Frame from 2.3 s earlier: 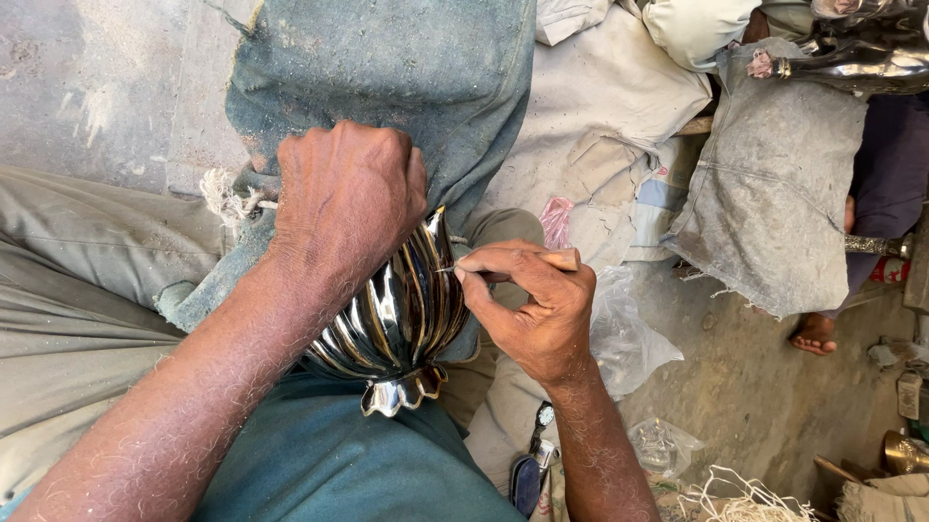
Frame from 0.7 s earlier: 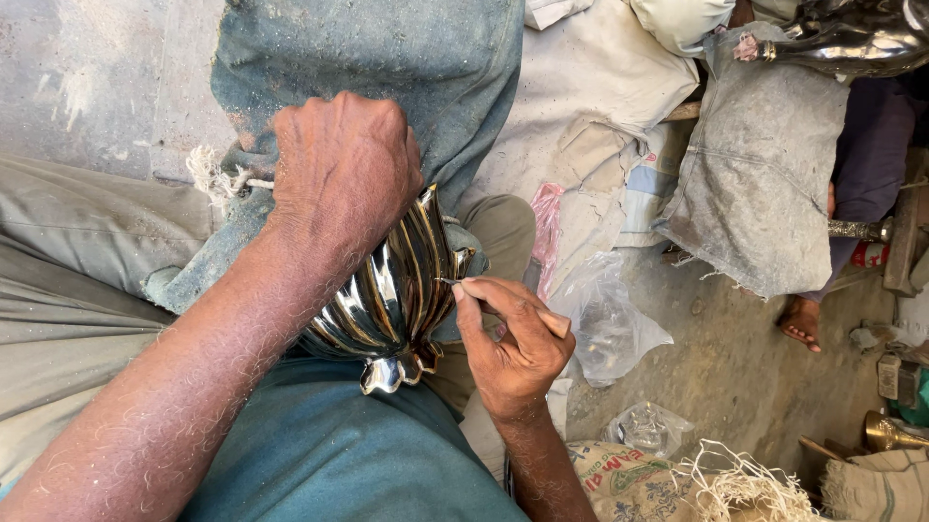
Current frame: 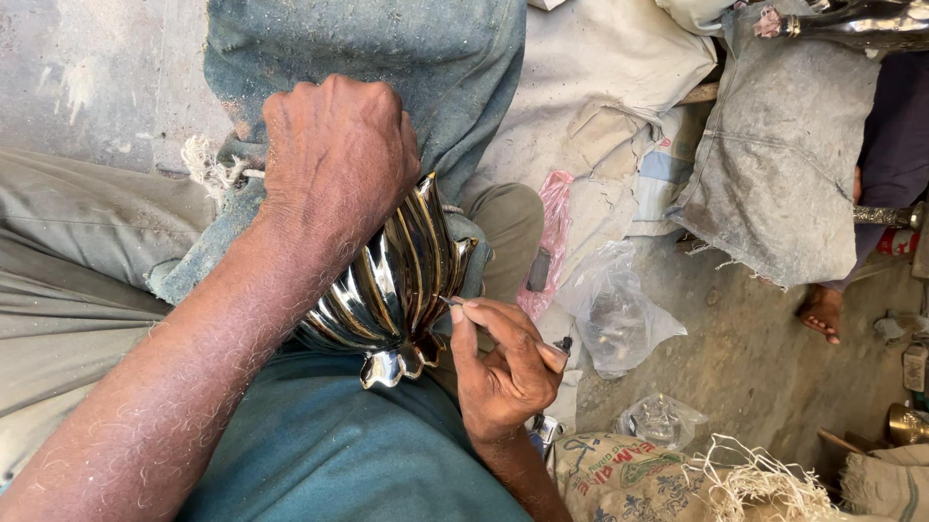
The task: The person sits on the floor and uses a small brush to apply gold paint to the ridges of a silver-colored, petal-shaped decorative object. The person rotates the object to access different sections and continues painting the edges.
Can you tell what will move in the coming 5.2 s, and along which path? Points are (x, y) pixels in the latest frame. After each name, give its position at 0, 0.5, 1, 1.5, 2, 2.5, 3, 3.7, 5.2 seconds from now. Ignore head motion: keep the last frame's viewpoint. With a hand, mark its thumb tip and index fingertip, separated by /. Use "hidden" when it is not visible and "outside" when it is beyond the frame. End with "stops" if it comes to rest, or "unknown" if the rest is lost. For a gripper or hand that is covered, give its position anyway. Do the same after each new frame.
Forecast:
silver lotus-shaped ornament: (383, 283) (381, 283) (385, 281) (385, 281) (385, 279) (384, 278) (388, 275) (391, 263) (380, 263)
small wooden-handled paintbrush: (505, 328) (504, 326) (499, 336) (499, 345) (495, 351) (489, 358) (537, 315) (558, 320) (519, 200)
left hand: (399, 122)/(371, 138) (399, 124)/(371, 140) (400, 120)/(373, 139) (401, 119)/(377, 135) (401, 116)/(377, 132) (403, 114)/(381, 131) (421, 115)/(397, 129) (422, 126)/(375, 128) (412, 179)/(410, 151)
right hand: (455, 310)/(470, 303) (455, 307)/(468, 299) (453, 317)/(468, 314) (452, 322)/(463, 319) (448, 330)/(462, 328) (441, 339)/(455, 332) (514, 307)/(522, 294) (527, 303)/(535, 293) (467, 207)/(474, 188)

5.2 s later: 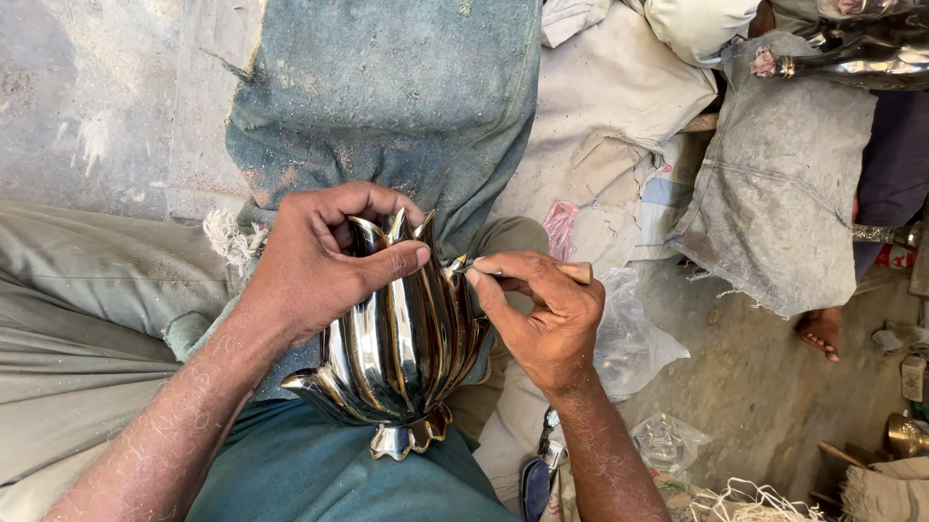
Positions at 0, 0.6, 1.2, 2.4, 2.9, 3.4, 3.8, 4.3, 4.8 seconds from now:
small wooden-handled paintbrush: (525, 270) (526, 262) (536, 282) (535, 290) (534, 305) (534, 348) (533, 340) (533, 342) (530, 357)
right hand: (476, 275)/(483, 260) (479, 278)/(482, 264) (487, 283)/(505, 272) (486, 301)/(498, 288) (486, 314)/(499, 304) (488, 344)/(501, 333) (485, 332)/(500, 320) (484, 341)/(499, 330) (496, 355)/(525, 336)

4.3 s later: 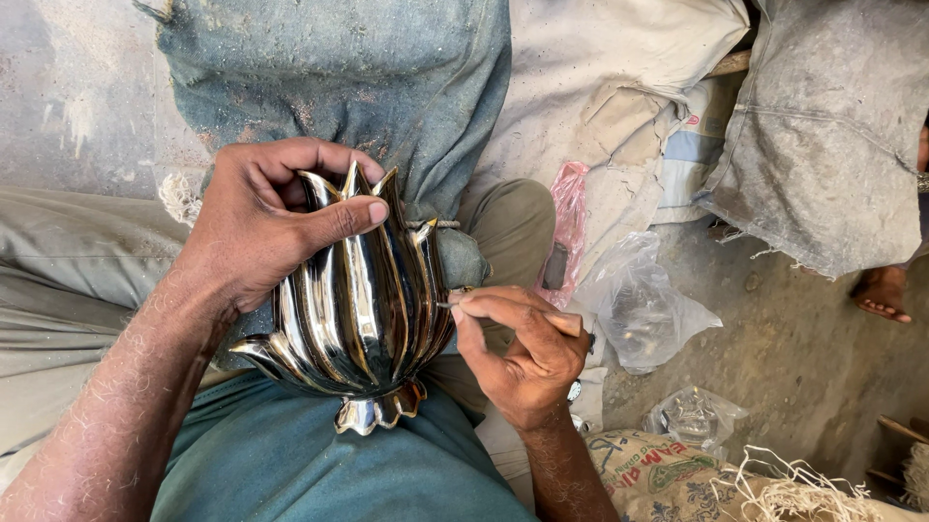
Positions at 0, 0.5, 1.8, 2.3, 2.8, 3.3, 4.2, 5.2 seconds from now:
silver lotus-shaped ornament: (360, 302) (364, 296) (363, 291) (368, 288) (368, 284) (351, 304) (363, 271) (368, 273)
small wooden-handled paintbrush: (511, 313) (512, 330) (504, 353) (506, 359) (505, 364) (519, 276) (524, 310) (519, 303)
left hand: (379, 213)/(378, 180) (377, 203)/(375, 173) (374, 199)/(369, 170) (377, 197)/(373, 167) (378, 192)/(374, 163) (361, 204)/(373, 170) (344, 145)/(321, 168) (348, 146)/(329, 166)
right hand: (458, 314)/(470, 300) (475, 328)/(504, 306) (459, 336)/(477, 331) (454, 343)/(475, 339) (457, 350)/(476, 347) (479, 277)/(496, 261) (473, 302)/(501, 293) (470, 293)/(495, 280)

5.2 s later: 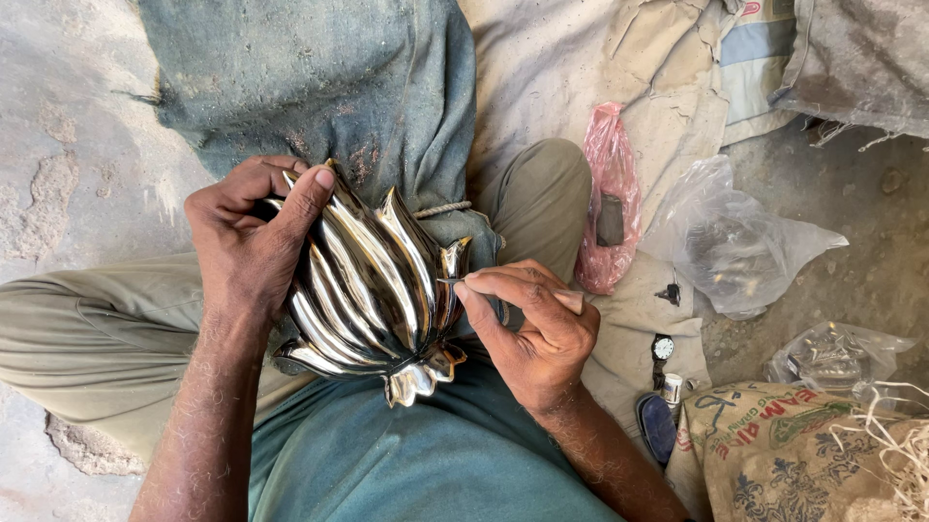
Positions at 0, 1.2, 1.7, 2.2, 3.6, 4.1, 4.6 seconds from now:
small wooden-handled paintbrush: (511, 291) (510, 324) (508, 332) (505, 342) (501, 347) (519, 350) hidden
right hand: (461, 289)/(475, 274) (458, 323)/(475, 313) (458, 326)/(475, 321) (454, 337)/(467, 334) (456, 336)/(466, 332) (501, 345)/(511, 329) (448, 324)/(442, 300)

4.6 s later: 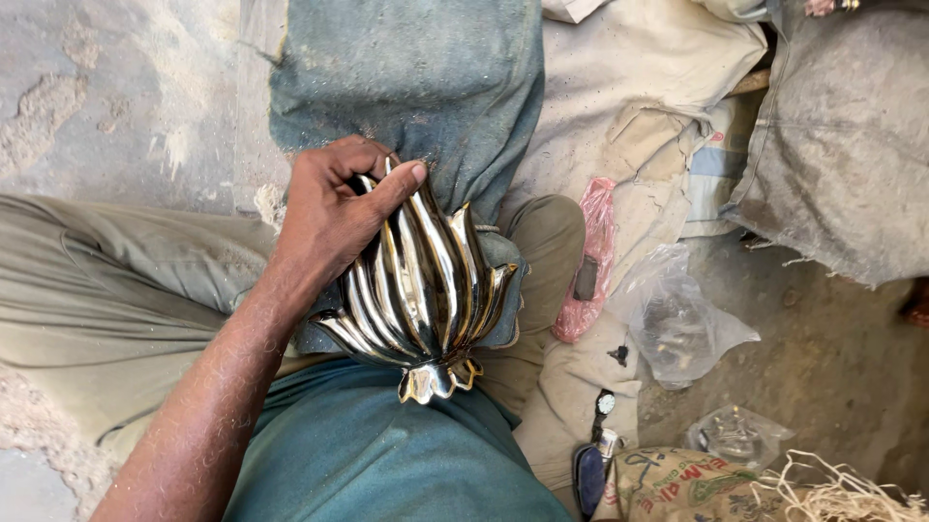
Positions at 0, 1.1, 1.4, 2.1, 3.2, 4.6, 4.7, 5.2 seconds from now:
silver lotus-shaped ornament: (414, 283) (431, 257) (436, 266) (436, 268) (464, 300) (452, 310) stops
small wooden-handled paintbrush: hidden hidden (656, 368) (606, 337) (622, 329) (566, 253) (569, 255) (557, 297)
left hand: (417, 175)/(402, 190) (401, 144)/(391, 175) (402, 149)/(409, 131) (496, 337)/(561, 267) (498, 223)/(478, 218) (505, 238)/(487, 230) (504, 238)/(486, 230) (501, 237)/(478, 233)
right hand: (499, 316)/(507, 292) (486, 335)/(489, 304) (602, 340)/(621, 310) (580, 319)/(588, 315) (593, 333)/(610, 323) (515, 256)/(523, 242) (520, 262)/(527, 251) (514, 292)/(526, 280)

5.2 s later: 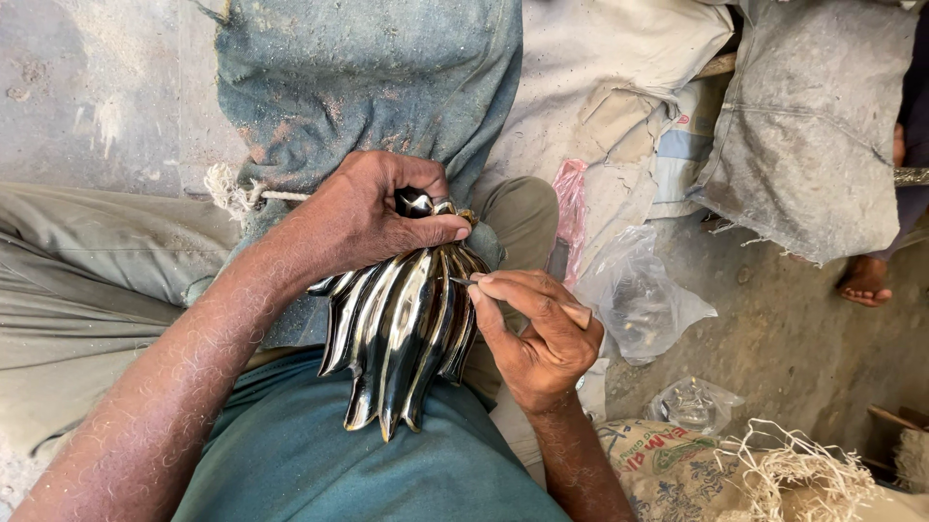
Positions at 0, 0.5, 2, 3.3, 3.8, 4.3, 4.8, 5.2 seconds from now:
silver lotus-shaped ornament: (404, 315) (401, 316) (405, 292) (412, 290) stops
small wooden-handled paintbrush: (521, 297) (519, 291) (524, 281) (519, 315) (515, 334) (513, 349) (508, 365) (507, 376)
left hand: (461, 233)/(436, 228) (461, 235)/(435, 227) (454, 191)/(417, 193) (453, 186)/(423, 181) (454, 184)/(424, 177) stops
right hand: (476, 292)/(489, 280) (473, 288)/(486, 277) (475, 277)/(485, 264) (473, 308)/(480, 296) (467, 327)/(476, 317) (467, 342)/(473, 331) (462, 361)/(469, 348) (460, 372)/(468, 363)

